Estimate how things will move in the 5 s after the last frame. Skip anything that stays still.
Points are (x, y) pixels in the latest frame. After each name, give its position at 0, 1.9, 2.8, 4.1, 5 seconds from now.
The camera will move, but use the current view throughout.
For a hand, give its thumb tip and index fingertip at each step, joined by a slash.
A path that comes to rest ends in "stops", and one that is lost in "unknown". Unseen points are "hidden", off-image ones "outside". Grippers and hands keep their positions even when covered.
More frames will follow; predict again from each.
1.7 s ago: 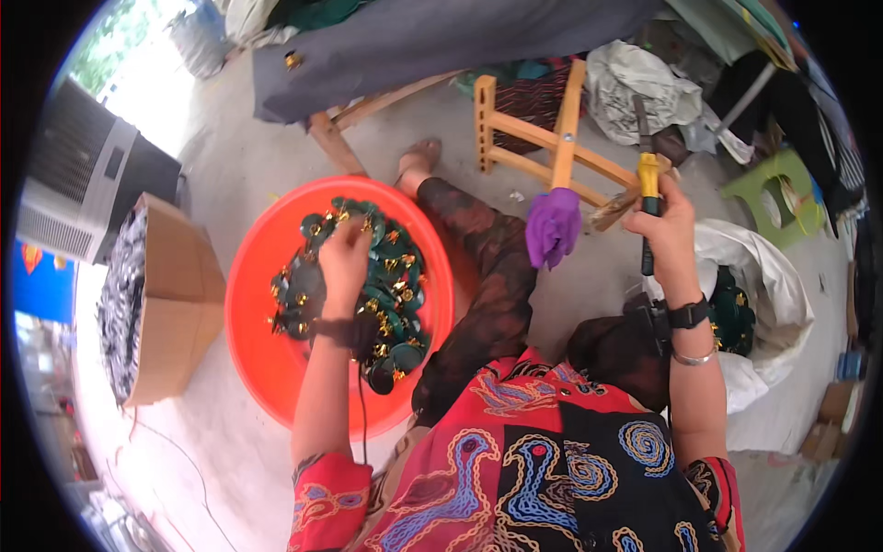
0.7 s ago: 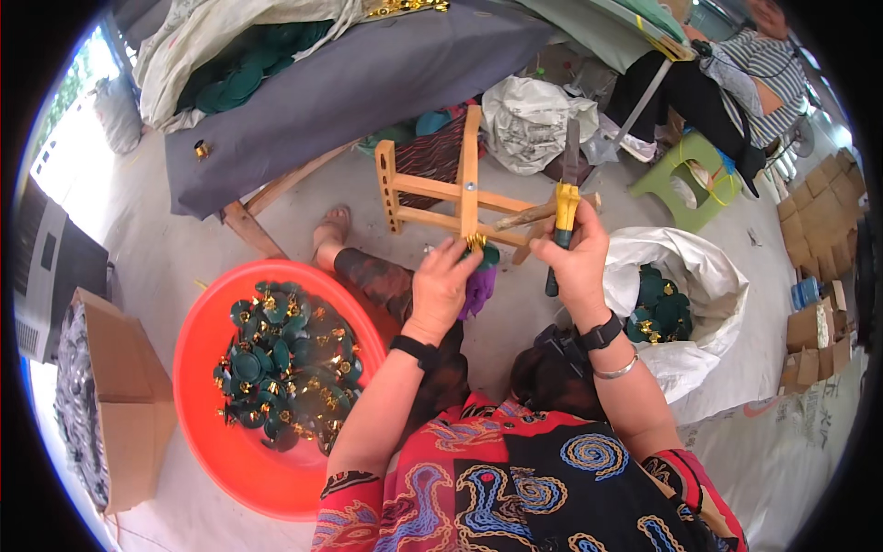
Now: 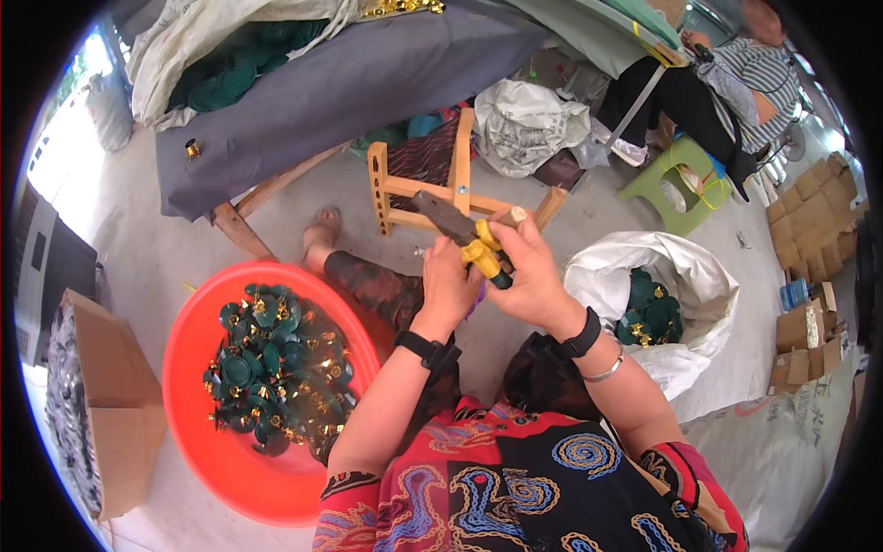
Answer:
yellow and dark green handled pliers: (475, 248) (541, 212) (541, 214) (478, 247) (472, 246)
short wooden stick: (497, 226) (522, 240) (516, 239) (502, 229) (495, 225)
left hand: (471, 262)/(469, 246) (287, 352)/(281, 342) (323, 339)/(317, 327) (471, 264)/(467, 255) (466, 267)/(463, 254)
right hand: (489, 277)/(488, 226) (530, 257)/(533, 217) (524, 259)/(535, 218) (500, 279)/(498, 227) (483, 285)/(480, 227)

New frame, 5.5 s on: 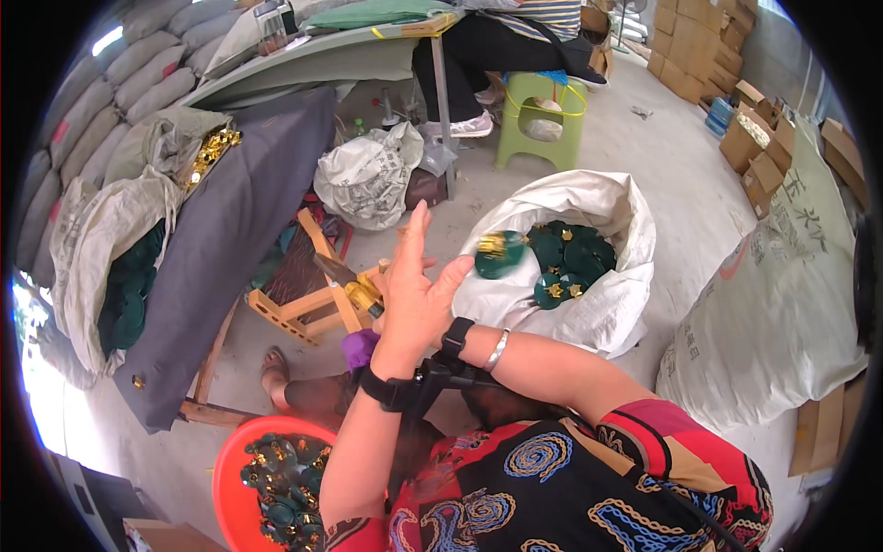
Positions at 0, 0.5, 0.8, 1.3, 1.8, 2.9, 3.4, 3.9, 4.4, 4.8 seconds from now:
yellow and dark green handled pliers: (360, 293) (379, 277) (372, 292) (395, 261) (384, 296) (390, 280) (377, 268) (342, 286) (371, 284) (378, 290)
short wooden stick: (365, 310) (384, 308) (377, 319) (387, 289) (363, 305) (365, 302) (368, 306) (371, 311) (375, 316) (377, 317)
green disc with gold cup: hidden hidden hidden (327, 434) (373, 336) (374, 336) (354, 340) (546, 272) hidden hidden
left hand: (456, 261)/(418, 214) (323, 496)/(316, 491) (382, 497)/(378, 489) (327, 438)/(323, 429) (371, 340)/(345, 308) (372, 333)/(365, 327) (353, 344)/(340, 336) (418, 282)/(387, 234) (335, 521)/(326, 518) (389, 489)/(385, 484)
right hand: (374, 308)/(364, 284) (395, 317)/(383, 286) (390, 333)/(373, 299) (398, 312)/(389, 272) (390, 329)/(372, 279) (417, 317)/(386, 271) (375, 313)/(368, 274) (366, 315)/(366, 285) (386, 326)/(374, 296) (397, 331)/(377, 296)

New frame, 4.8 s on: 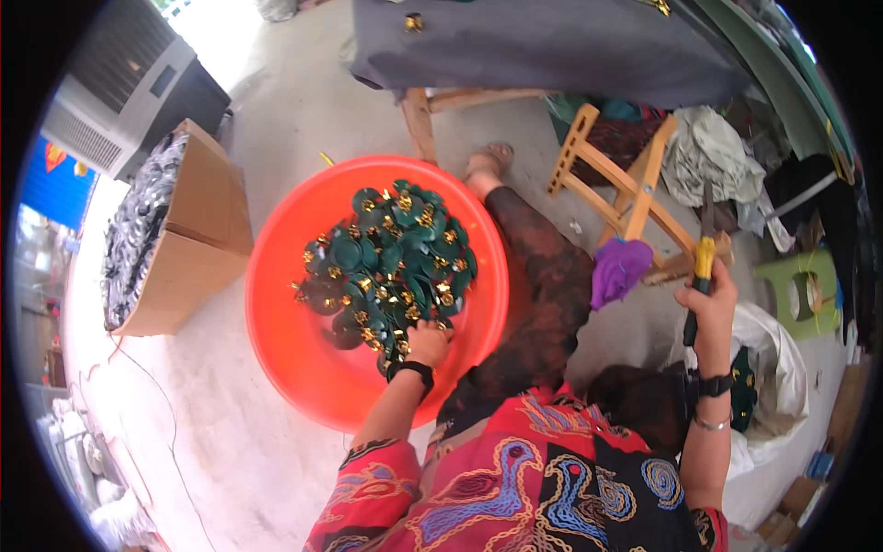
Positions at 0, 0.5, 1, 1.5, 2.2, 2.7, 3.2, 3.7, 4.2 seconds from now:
yellow and dark green handled pliers: (705, 255) (726, 255) (705, 257) (670, 246) (738, 270) (718, 241) (688, 241) (725, 263) (703, 262)
short wooden stick: (679, 265) (704, 258) (693, 247) (699, 236) (662, 241) (674, 253) (686, 266) (699, 281) (682, 269)
green disc with gold cup: hidden (500, 257) (645, 259) (645, 263) (644, 269) (623, 242) hidden hidden hidden
left hand: (445, 341)/(445, 333) (495, 266)/(499, 262) (632, 267)/(646, 268) (643, 260)/(648, 251) (645, 261)/(647, 245) (628, 244)/(631, 228) (714, 290)/(734, 246) (343, 336)/(322, 336) (412, 320)/(408, 326)
right hand: (681, 294)/(693, 254) (693, 285)/(713, 250) (682, 284)/(710, 237) (666, 281)/(685, 239) (716, 304)/(743, 255) (693, 260)/(713, 244) (672, 266)/(692, 248) (693, 291)/(705, 258) (683, 298)/(692, 261)

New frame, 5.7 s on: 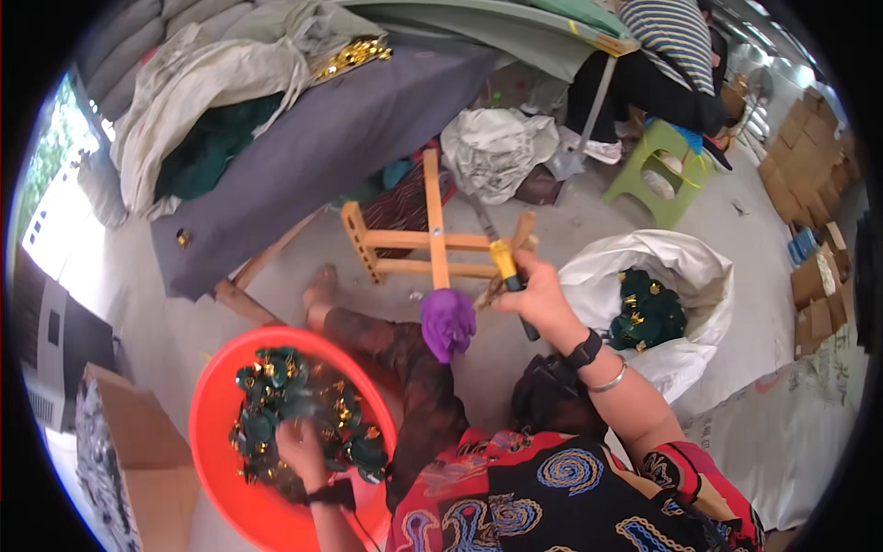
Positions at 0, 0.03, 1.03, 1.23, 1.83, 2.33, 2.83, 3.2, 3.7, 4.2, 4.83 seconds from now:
yellow and dark green handled pliers: (502, 257) (499, 257) (444, 301) (463, 293) (488, 282) (502, 234) (505, 251) (482, 270) (471, 274) (469, 278) (694, 112)
short wooden stick: (497, 283) (493, 282) (461, 270) (465, 269) (456, 284) (535, 234) (502, 274) hidden hidden hidden (649, 129)
green disc with gold cup: hidden hidden hidden hidden (460, 305) (508, 270) hidden hidden hidden hidden hidden
left hand: (306, 424)/(297, 426) (314, 411)/(305, 413) (454, 310)/(445, 300) (460, 307)/(451, 295) (454, 307)/(448, 292) (509, 276)/(493, 249) (304, 386)/(298, 378) (379, 429)/(373, 428) (368, 437)/(366, 440) (362, 440)/(357, 436) unknown
right hand: (488, 308)/(493, 278) (489, 306)/(493, 273) (462, 326)/(450, 281) (480, 319)/(467, 267) (496, 325)/(485, 267) (503, 274)/(510, 249) (504, 293)/(505, 266) (480, 315)/(483, 265) (473, 317)/(477, 274) (470, 322)/(473, 273) (670, 116)/(670, 120)

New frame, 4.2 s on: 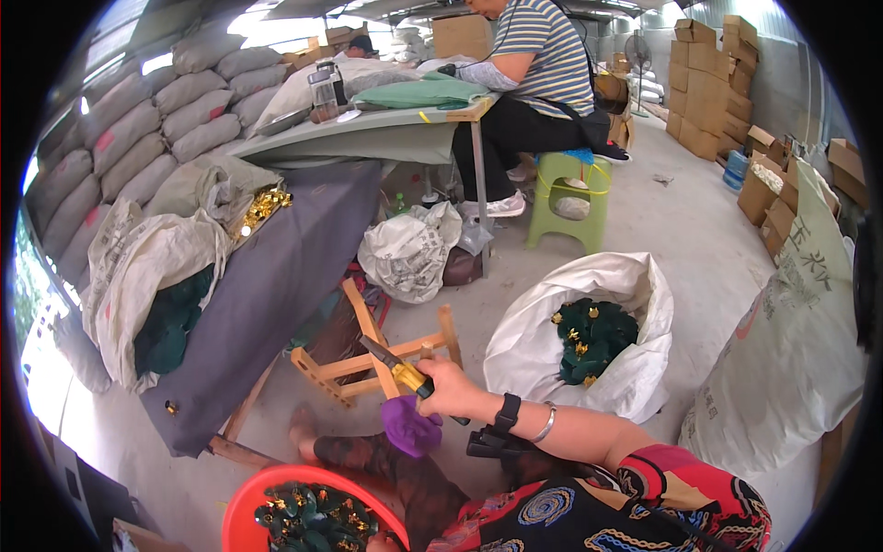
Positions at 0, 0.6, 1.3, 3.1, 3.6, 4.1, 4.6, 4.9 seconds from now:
yellow and dark green handled pliers: (408, 375) (550, 139) (578, 125) (421, 332) (436, 336) (420, 366) (388, 393) (381, 409)
short wooden stick: hidden (514, 180) (551, 167) (429, 353) (423, 378) (405, 377) (394, 365) (394, 375)
green disc with gold cup: hidden hidden hidden hidden (339, 516) (401, 405) stops
right hand: (421, 411)/(412, 369) (528, 157)/(530, 160) (557, 133)/(566, 137) (422, 368)/(417, 354) (432, 372)/(429, 355) (424, 402)/(413, 362) (408, 414)/(384, 377) (404, 423)/(377, 397)

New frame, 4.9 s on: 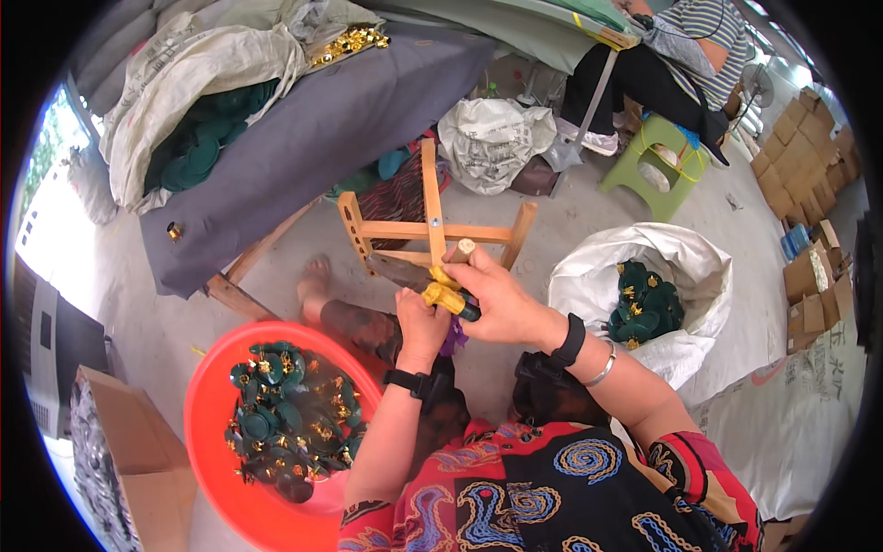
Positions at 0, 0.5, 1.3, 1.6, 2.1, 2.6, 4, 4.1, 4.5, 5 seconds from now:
yellow and dark green handled pliers: (440, 290) (503, 260) (515, 246) (519, 241) (517, 237) (482, 262) (471, 274) (463, 283) (456, 293) (516, 262)
short wooden stick: (459, 257) (453, 259) hidden hidden (507, 276) (507, 244) (488, 242) (478, 248) (472, 252) (466, 265)
green disc with gold cup: (452, 293) (459, 286) (570, 242) hidden hidden hidden hidden hidden hidden hidden
green disc with gold cup: hidden hidden hidden hidden hidden hidden (452, 297) (450, 300) (458, 296) (469, 291)
left hand: (447, 298)/(446, 292) (451, 283)/(447, 271) (562, 251)/(556, 208) (450, 257)/(438, 219) (376, 441)/(365, 427) (377, 455)/(359, 437) (440, 296)/(435, 286) (440, 295)/(432, 285) (455, 304)/(455, 291) (464, 286)/(457, 273)
right hand: (460, 315)/(442, 275) (530, 295)/(512, 239) (502, 257)/(506, 243) (508, 276)/(515, 249) (509, 284)/(514, 238) (480, 304)/(485, 258) (478, 301)/(474, 253) (478, 312)/(467, 263) (476, 315)/(460, 271) (555, 286)/(530, 240)

